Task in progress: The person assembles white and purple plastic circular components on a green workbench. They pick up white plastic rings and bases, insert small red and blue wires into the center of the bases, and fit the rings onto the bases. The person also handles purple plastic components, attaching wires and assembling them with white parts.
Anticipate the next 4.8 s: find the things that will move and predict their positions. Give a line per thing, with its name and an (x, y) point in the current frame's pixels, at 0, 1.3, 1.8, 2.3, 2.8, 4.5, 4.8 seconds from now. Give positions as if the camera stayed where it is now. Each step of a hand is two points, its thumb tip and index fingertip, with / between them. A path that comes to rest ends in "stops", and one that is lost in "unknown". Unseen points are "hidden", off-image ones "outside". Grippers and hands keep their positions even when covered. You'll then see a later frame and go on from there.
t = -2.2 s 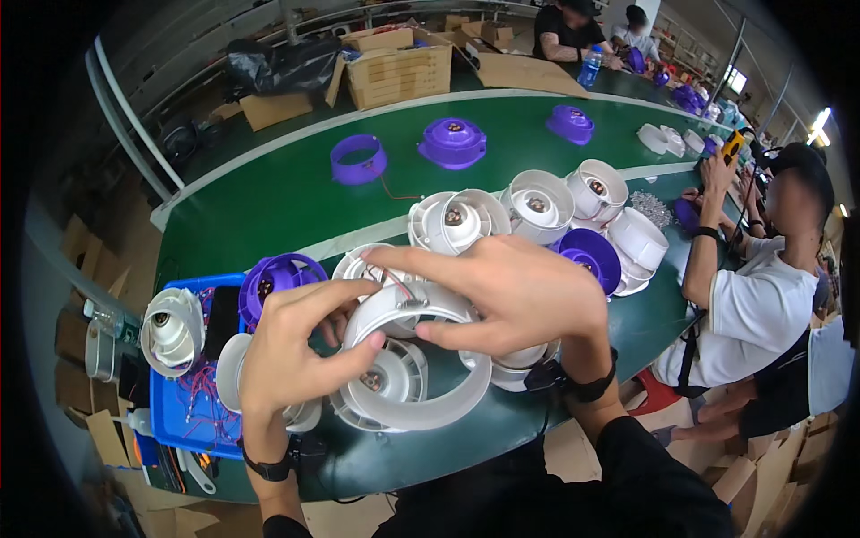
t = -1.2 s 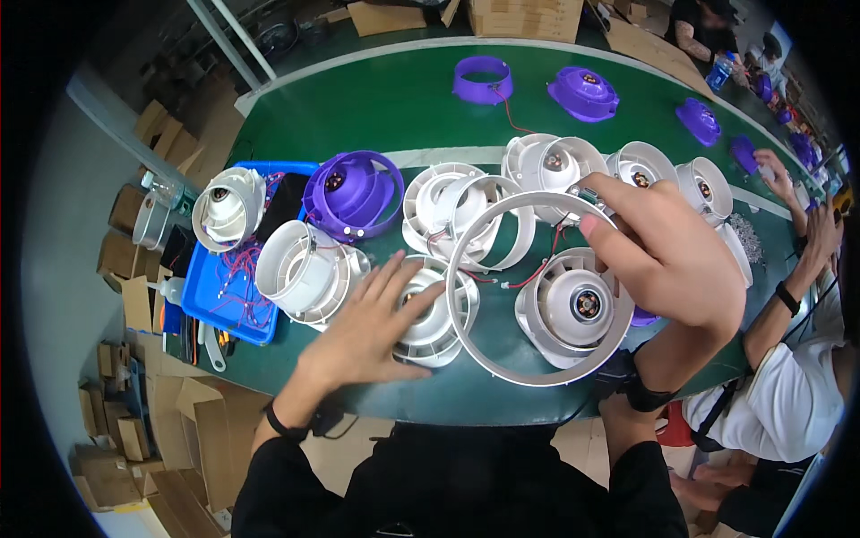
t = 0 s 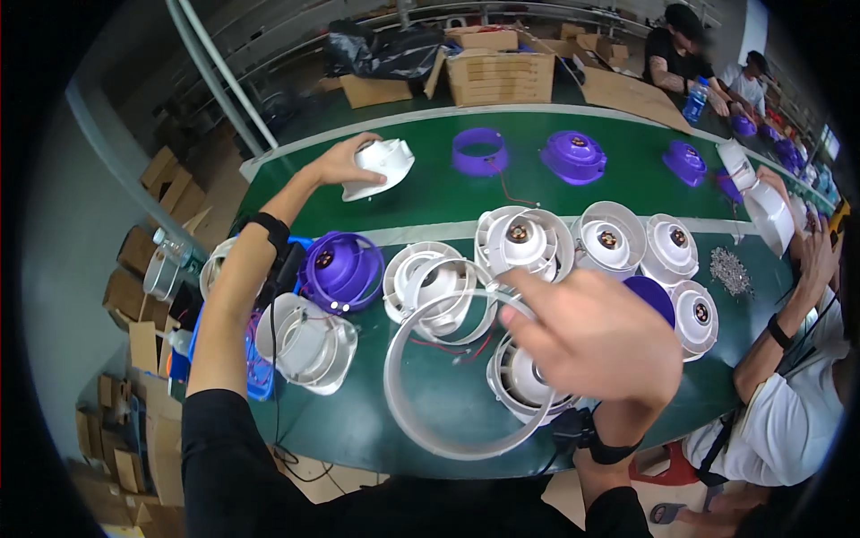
white plastic ring with wires: (468, 374) (277, 163) (287, 193) (328, 179) stops
white plastic motor base: (378, 167) (397, 172) stops
white plastic ring with wires: (216, 269) (216, 269) (216, 269) (216, 269) (226, 259) (375, 339) (422, 285)
left hand: (380, 182)/(380, 139) (253, 163)/(263, 145) (277, 191)/(279, 197) (226, 207)/(234, 184) (222, 248)/(211, 238) (347, 280)/(366, 257) (363, 255)/(357, 223)
right hand: (515, 324)/(528, 314) (443, 348)/(439, 306) (456, 355)/(435, 306) (456, 358)/(421, 313) (461, 359)/(426, 312) (415, 308)/(435, 230) (399, 329)/(411, 219)

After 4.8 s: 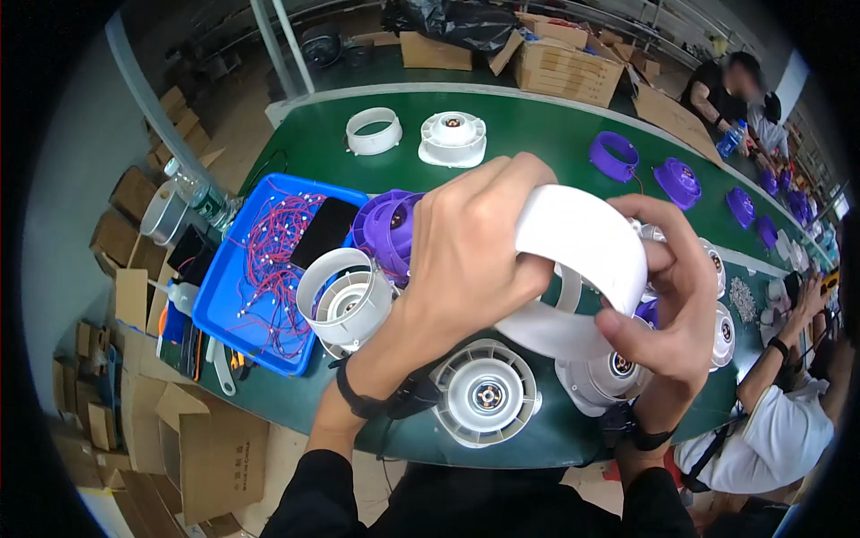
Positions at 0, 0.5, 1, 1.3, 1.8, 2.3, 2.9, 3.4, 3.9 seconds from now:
white plastic ring with wires: (571, 272) (559, 273) (618, 247) (628, 250) (636, 265) (578, 301) (597, 303) (512, 285) (507, 274)
left hand: (531, 229)/(538, 192) (553, 259)/(550, 203) (643, 282)/(548, 149) (609, 324)/(543, 148) (549, 255)/(553, 181) (650, 355)/(615, 197) (575, 359)/(583, 187) (639, 351)/(595, 245) (530, 297)/(595, 281)
right hand: (602, 320)/(614, 208) (574, 306)/(623, 205) (592, 283)/(620, 230) (590, 294)/(609, 311) (604, 327)/(637, 342) (642, 361)/(646, 337) (651, 397)/(670, 345) (575, 322)/(620, 311) (562, 303)/(614, 298)

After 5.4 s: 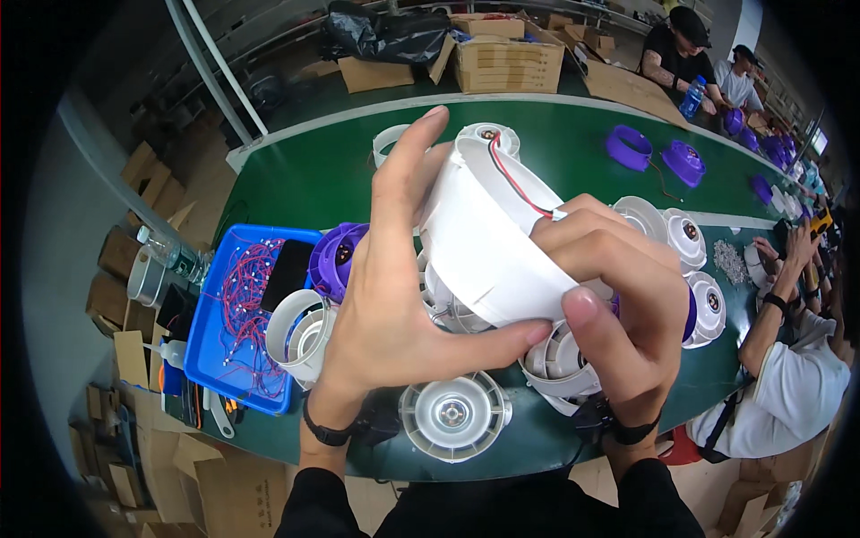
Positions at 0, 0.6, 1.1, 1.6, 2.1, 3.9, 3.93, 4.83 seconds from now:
white plastic ring with wires: (497, 235) (504, 241) (490, 236) (479, 255) (482, 260) (474, 262) (474, 264) (486, 275)
left hand: (527, 330)/(434, 114) (507, 277)/(479, 154) (488, 279)/(469, 147) (499, 275)/(483, 174) (470, 237)/(480, 180) (482, 272)/(458, 169) (484, 275)/(459, 172) (456, 279)/(472, 250)
right hand: (551, 311)/(541, 271) (549, 248)/(529, 235) (534, 255)/(517, 246) (528, 278)/(512, 258) (516, 281)/(506, 276) (503, 295)/(505, 286) (503, 298)/(505, 286) (495, 276)/(490, 268)

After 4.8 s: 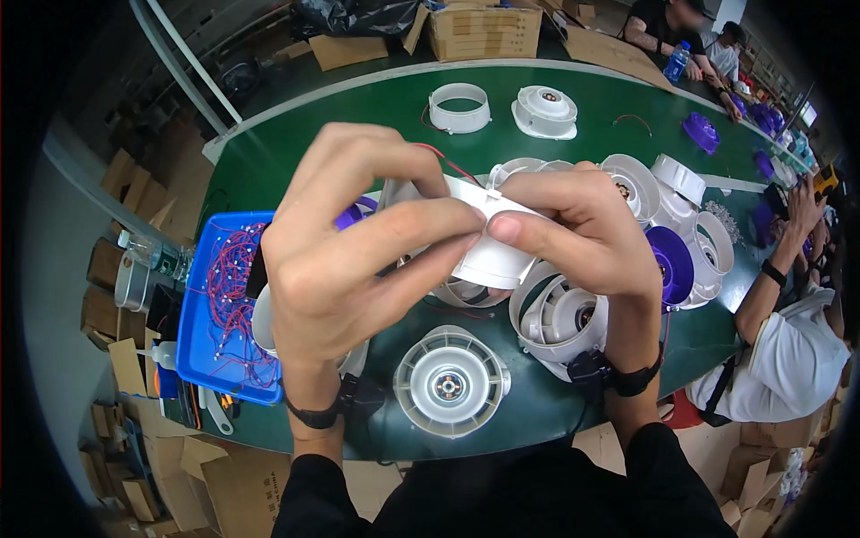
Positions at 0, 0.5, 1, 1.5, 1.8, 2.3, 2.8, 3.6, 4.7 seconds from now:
white plastic ring with wires: (477, 231) (478, 241) (477, 244) (483, 215) (464, 224) (463, 238) (227, 177) (305, 153) (305, 153)
white plastic motor base: (451, 382) (451, 382) (451, 382) (451, 382) (451, 382) (451, 382) (451, 382) (451, 382) (350, 183)
left hand: (444, 236)/(460, 200) (450, 242)/(460, 219) (444, 240)/(453, 219) (434, 232)/(428, 213) (382, 179)/(369, 176) (401, 276)/(434, 159) (203, 165)/(209, 170) (263, 214)/(273, 171) (351, 230)/(371, 114)
right hand: (488, 229)/(481, 223) (485, 242)/(486, 235) (477, 240)/(484, 238) (502, 175)/(490, 219) (504, 188)/(495, 231) (543, 148)/(524, 191) (652, 179)/(626, 167) (610, 178)/(604, 173) (579, 295)/(572, 259)

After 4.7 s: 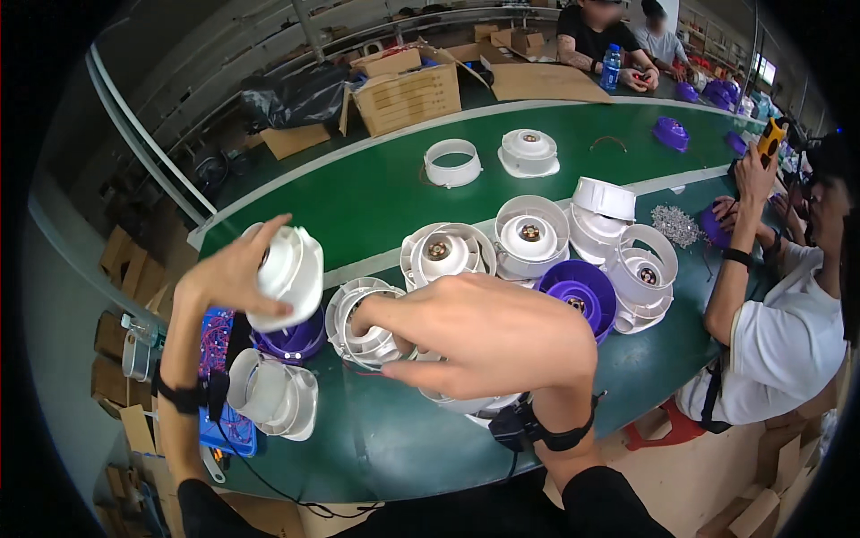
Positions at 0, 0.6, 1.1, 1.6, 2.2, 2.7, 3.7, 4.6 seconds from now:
white plastic motor base: (284, 274) (326, 216) (295, 226) stops
white plastic ring with wires: (258, 385) (258, 385) (258, 385) (250, 377) (286, 365) (272, 334) (272, 307) (297, 336)
left hand: (281, 315)/(288, 216) (331, 232)/(327, 178) (305, 275)/(307, 214) (273, 416)/(258, 387) (296, 421)/(277, 372) (281, 357)/(253, 268) (307, 386)/(241, 306) (305, 415)/(284, 401)
right hand: (408, 361)/(406, 329) (425, 337)/(414, 305) (389, 314)/(377, 296) (360, 352)/(355, 344) (300, 347)/(292, 320) (282, 305)/(337, 331) (322, 304)/(356, 319) (342, 203)/(331, 242)

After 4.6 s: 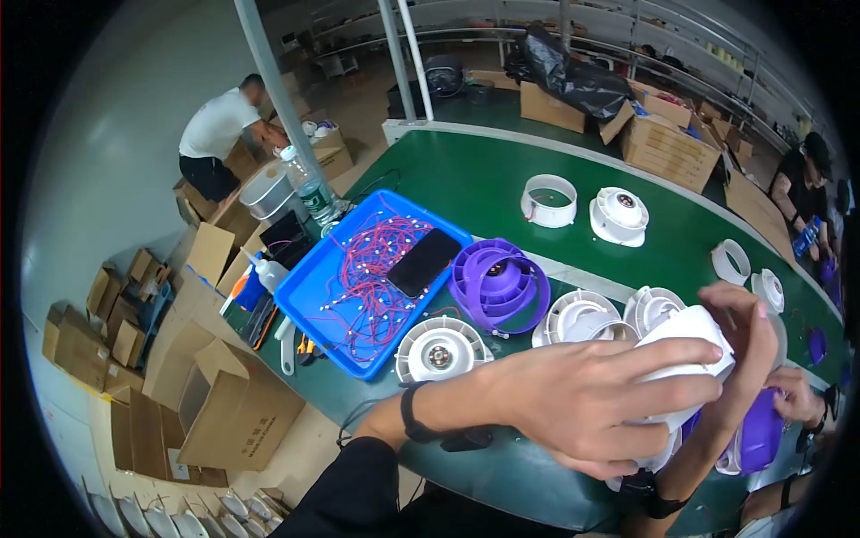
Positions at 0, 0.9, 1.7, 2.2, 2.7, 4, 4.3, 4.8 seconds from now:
white plastic ring with wires: (679, 370) (673, 382) (651, 447) (659, 440) (661, 442) (664, 451) (663, 447) (674, 438)
left hand: (642, 446)/(627, 422) (652, 394)/(699, 344) (632, 423)/(654, 399) (624, 392)/(648, 382) (616, 382)/(636, 375) (609, 408)/(590, 405) (607, 407)/(589, 406) (624, 389)/(618, 391)
right hand: (766, 299)/(714, 300) (724, 339)/(695, 370) (646, 422)/(645, 427) (639, 400)/(638, 415) (631, 386)/(629, 404) (609, 410)/(639, 418) (608, 403)/(633, 412) (627, 385)/(649, 402)

